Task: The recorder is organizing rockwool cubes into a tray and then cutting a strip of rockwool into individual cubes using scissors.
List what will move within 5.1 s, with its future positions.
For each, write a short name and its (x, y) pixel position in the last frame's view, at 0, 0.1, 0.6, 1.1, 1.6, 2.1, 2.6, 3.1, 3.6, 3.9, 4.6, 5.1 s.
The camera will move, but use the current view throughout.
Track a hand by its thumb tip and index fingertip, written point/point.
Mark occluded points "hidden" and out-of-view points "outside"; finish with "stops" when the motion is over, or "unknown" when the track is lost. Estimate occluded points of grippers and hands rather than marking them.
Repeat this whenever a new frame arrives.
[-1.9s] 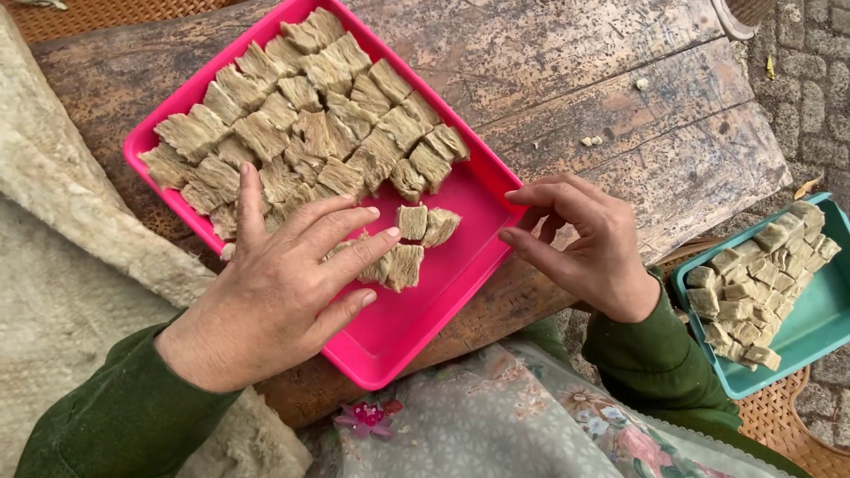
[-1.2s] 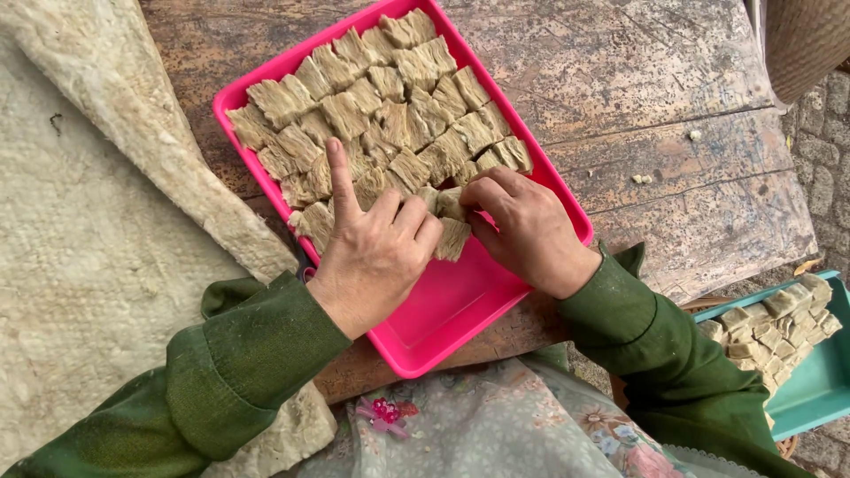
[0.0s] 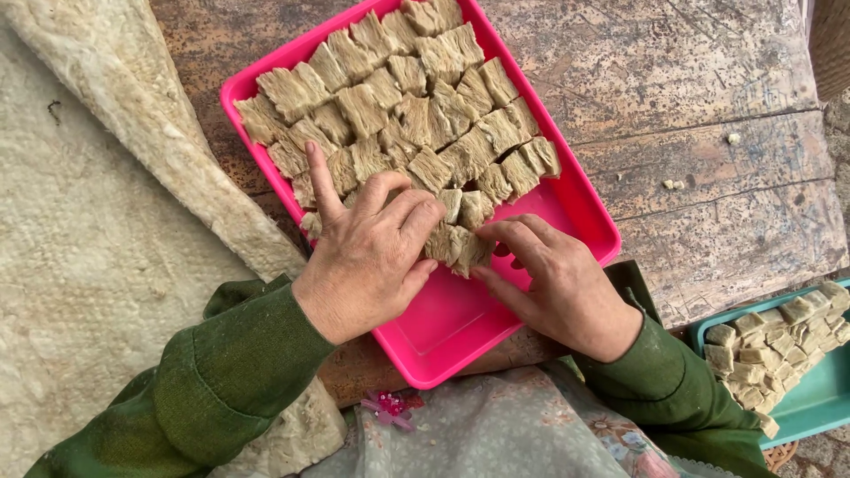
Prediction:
rockwool cube: (469, 251) (471, 254) (469, 264) (480, 257) (490, 232) (512, 243) (486, 231) (533, 211) (549, 193) (561, 187) (828, 241) (828, 241)
rockwool cube: (474, 208) (474, 208) (474, 208) (474, 208) (454, 204) (475, 213) (466, 195) (473, 189) (473, 190) (480, 187) (491, 175) (491, 175)
left hand: (433, 265)/(436, 210) (432, 266)/(438, 211) (418, 263)/(417, 216) (430, 230)/(431, 222) (427, 236)/(416, 243) (422, 224)/(447, 208) (437, 228)/(455, 205) (424, 226)/(466, 201) (430, 246)/(466, 204) (438, 259)/(477, 210) (448, 277)/(478, 227) (347, 369)/(372, 296)
right hand: (478, 276)/(482, 233) (469, 283)/(476, 230) (470, 289)/(463, 251) (481, 278)/(453, 209) (500, 250)/(466, 198) (515, 265)/(508, 224) (492, 254)/(480, 211) (540, 222)/(525, 195) (546, 209)/(548, 189) (539, 195)/(561, 170) (751, 136)/(762, 116) (627, 189)/(622, 184)

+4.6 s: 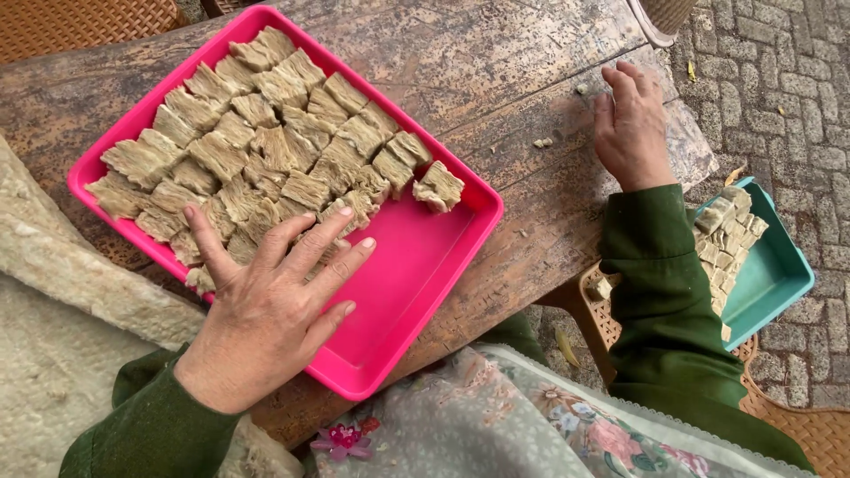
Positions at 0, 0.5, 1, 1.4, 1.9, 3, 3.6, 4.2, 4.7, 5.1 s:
pink plastic tray: (286, 202) (286, 202) (291, 164) (519, 89) (564, 174) (564, 174) (564, 174) (547, 127) (538, 164) (538, 164)
black and pink scissors: hidden hidden (154, 303) (154, 303) (154, 303) (154, 303) (222, 216) (227, 210) (222, 224) (251, 227)
long rockwool strip: (60, 259) (60, 259) (60, 259) (60, 259) (60, 259) (61, 167) (38, 127) (13, 131) outside outside
left hand: (348, 310)/(361, 253) (247, 439)/(246, 359) outside/(188, 443) outside/(173, 438) outside (147, 454)/(166, 358) (109, 230)/(123, 196) (75, 214)/(32, 167) outside (11, 235)/outside
right hand: (605, 98)/(608, 78) (506, 175)/(502, 171) (495, 144)/(499, 146) (649, 149)/(652, 147) (312, 364)/(272, 290) (258, 328)/(178, 280) (275, 217)/(263, 173) (374, 103)/(386, 72) (266, 259)/(279, 231) (301, 246)/(309, 216)

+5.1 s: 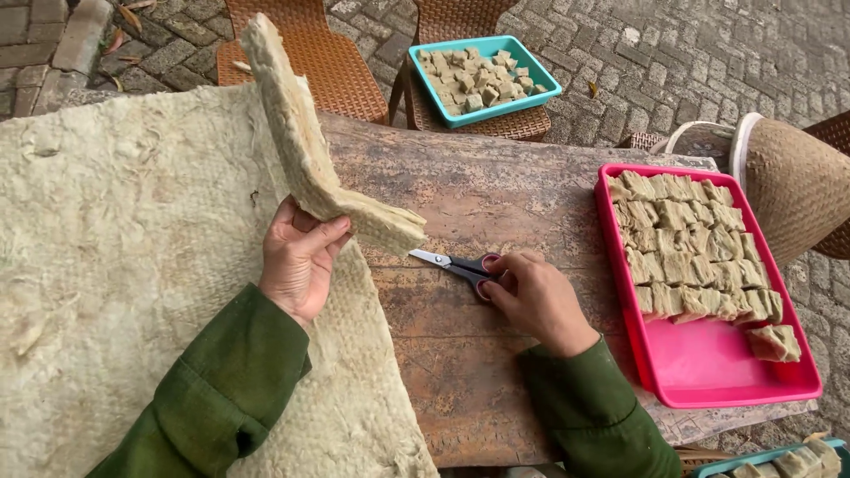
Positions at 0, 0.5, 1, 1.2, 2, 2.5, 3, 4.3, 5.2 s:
black and pink scissors: (452, 264) (442, 267) (440, 266) (405, 282) (458, 246) (473, 248) (471, 268) hidden (425, 272)
long rockwool strip: (305, 153) (273, 164) (276, 161) (284, 171) (306, 169) (324, 188) (254, 182) (256, 171) (241, 175)
left hand: (338, 220)/(322, 184) (332, 210)/(332, 187) (335, 208)/(333, 200) (346, 219)/(348, 211) (357, 221)/(360, 199) (394, 243)/(417, 240) (343, 212)/(347, 215) (332, 200)/(341, 202) (332, 207)/(336, 220)
right hand: (484, 288)/(493, 270) (478, 297)/(482, 281) (479, 302)/(479, 293) (452, 319)/(452, 314) (483, 293)/(476, 292) (436, 285)/(425, 292) (470, 314)/(456, 320) (281, 394)/(232, 431) (420, 319)/(433, 340)

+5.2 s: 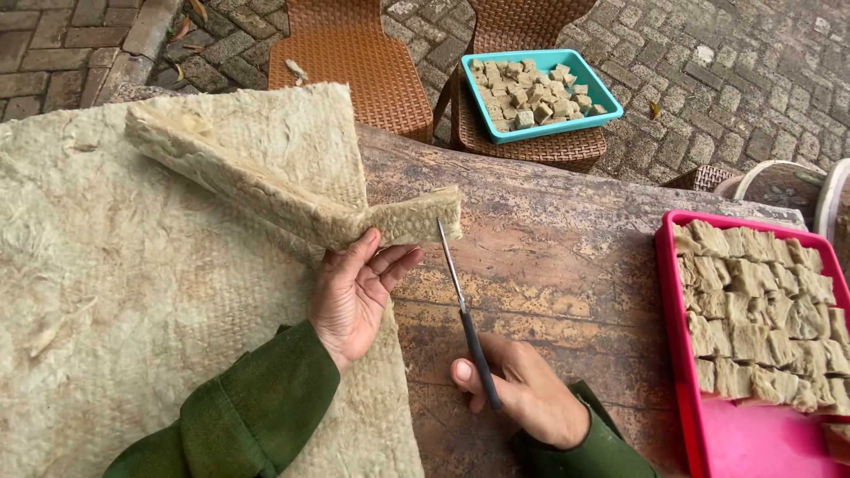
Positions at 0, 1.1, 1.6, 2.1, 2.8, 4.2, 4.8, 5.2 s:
black and pink scissors: (464, 311) (460, 313) (470, 305) (467, 309) (462, 301) (472, 298) (473, 298) (482, 298)
long rockwool strip: (286, 199) (309, 221) (309, 244) (302, 244) (298, 240) (326, 211) (321, 215) (314, 192)
rockwool cube: hidden hidden hidden hidden hidden (512, 276) (540, 316) (540, 316)
left hand: (372, 235)/(376, 250) (397, 253)/(409, 249) (408, 267)/(420, 264) (410, 260)/(413, 265) (406, 258)/(411, 266) (429, 246)/(444, 254) (413, 243)/(425, 232) (425, 212)/(425, 220)
right hand: (456, 364)/(466, 384) (446, 362)/(457, 368) (451, 361)/(469, 359) (450, 364)/(468, 356) (446, 354)/(460, 358) (474, 322)/(464, 367) (487, 321)/(452, 376) (486, 342)/(462, 368)

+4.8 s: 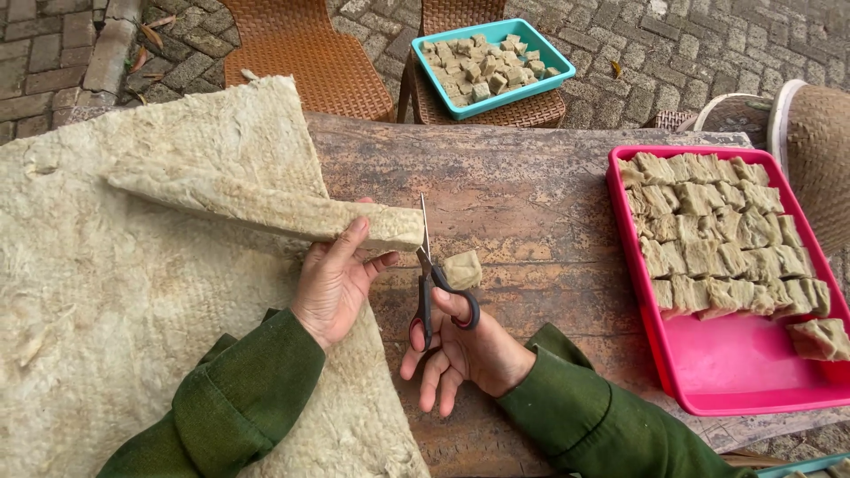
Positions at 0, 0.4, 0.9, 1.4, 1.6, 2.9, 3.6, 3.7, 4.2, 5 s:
black and pink scissors: (429, 268) (439, 267) (440, 273) (437, 260) (434, 260) (448, 261) (440, 256) stops
long rockwool strip: (270, 208) (264, 190) (274, 206) (266, 207) (288, 200) (273, 204) (285, 203) (285, 196) (285, 199) (302, 190)
left hand: (363, 224)/(376, 213) (375, 195)/(377, 202) (400, 208)/(403, 210) (399, 212)/(398, 215) (387, 209)/(389, 217) (404, 218)/(403, 214) (390, 209)/(393, 212) (389, 209)/(392, 209) (394, 214)/(400, 212) (393, 206)/(408, 213)
right hand: (443, 286)/(420, 344) (443, 305)/(432, 338) (434, 327)/(436, 338) (425, 309)/(432, 319) (425, 314)/(434, 318) (430, 313)/(436, 315) (425, 304)/(439, 320) (426, 305)/(438, 321) (429, 299)/(437, 316) (442, 283)/(445, 329)

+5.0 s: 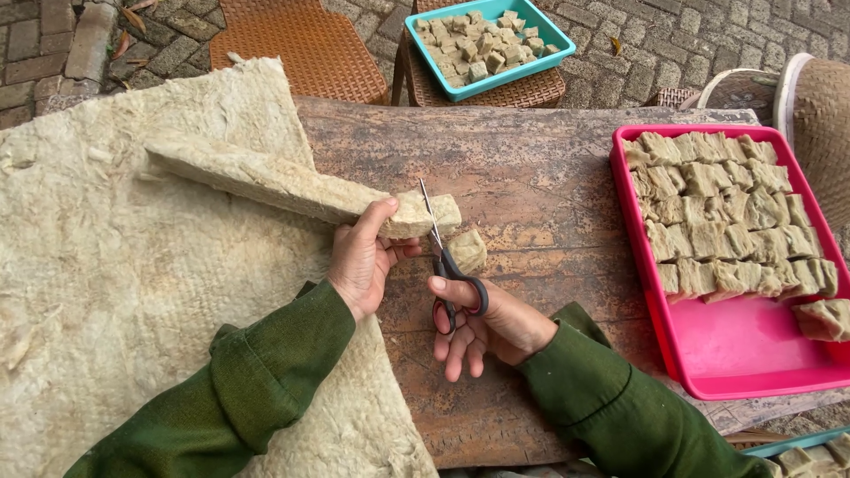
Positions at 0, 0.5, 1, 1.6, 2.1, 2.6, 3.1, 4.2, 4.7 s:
black and pink scissors: (441, 254) (440, 252) (441, 255) (439, 265) (438, 270) (439, 289) (436, 274) (448, 272) (448, 275)
long rockwool strip: (295, 186) (288, 185) (292, 183) (286, 168) (288, 164) (273, 211) (255, 231) (261, 246) (282, 226)
left hand: (390, 201)/(406, 208) (391, 201)/(405, 207) (391, 201)/(404, 206) (384, 200)/(381, 183) (380, 199)/(381, 183) (383, 209)/(384, 216) (399, 222)/(393, 191) (402, 240)/(404, 219) (398, 236)/(399, 215)
right hand: (442, 280)/(446, 328) (438, 278)/(444, 326) (439, 282)/(445, 331) (426, 296)/(438, 337) (431, 299)/(448, 338) (430, 338)/(433, 358) (418, 331)/(445, 342) (422, 325)/(444, 323) (422, 324)/(438, 324)

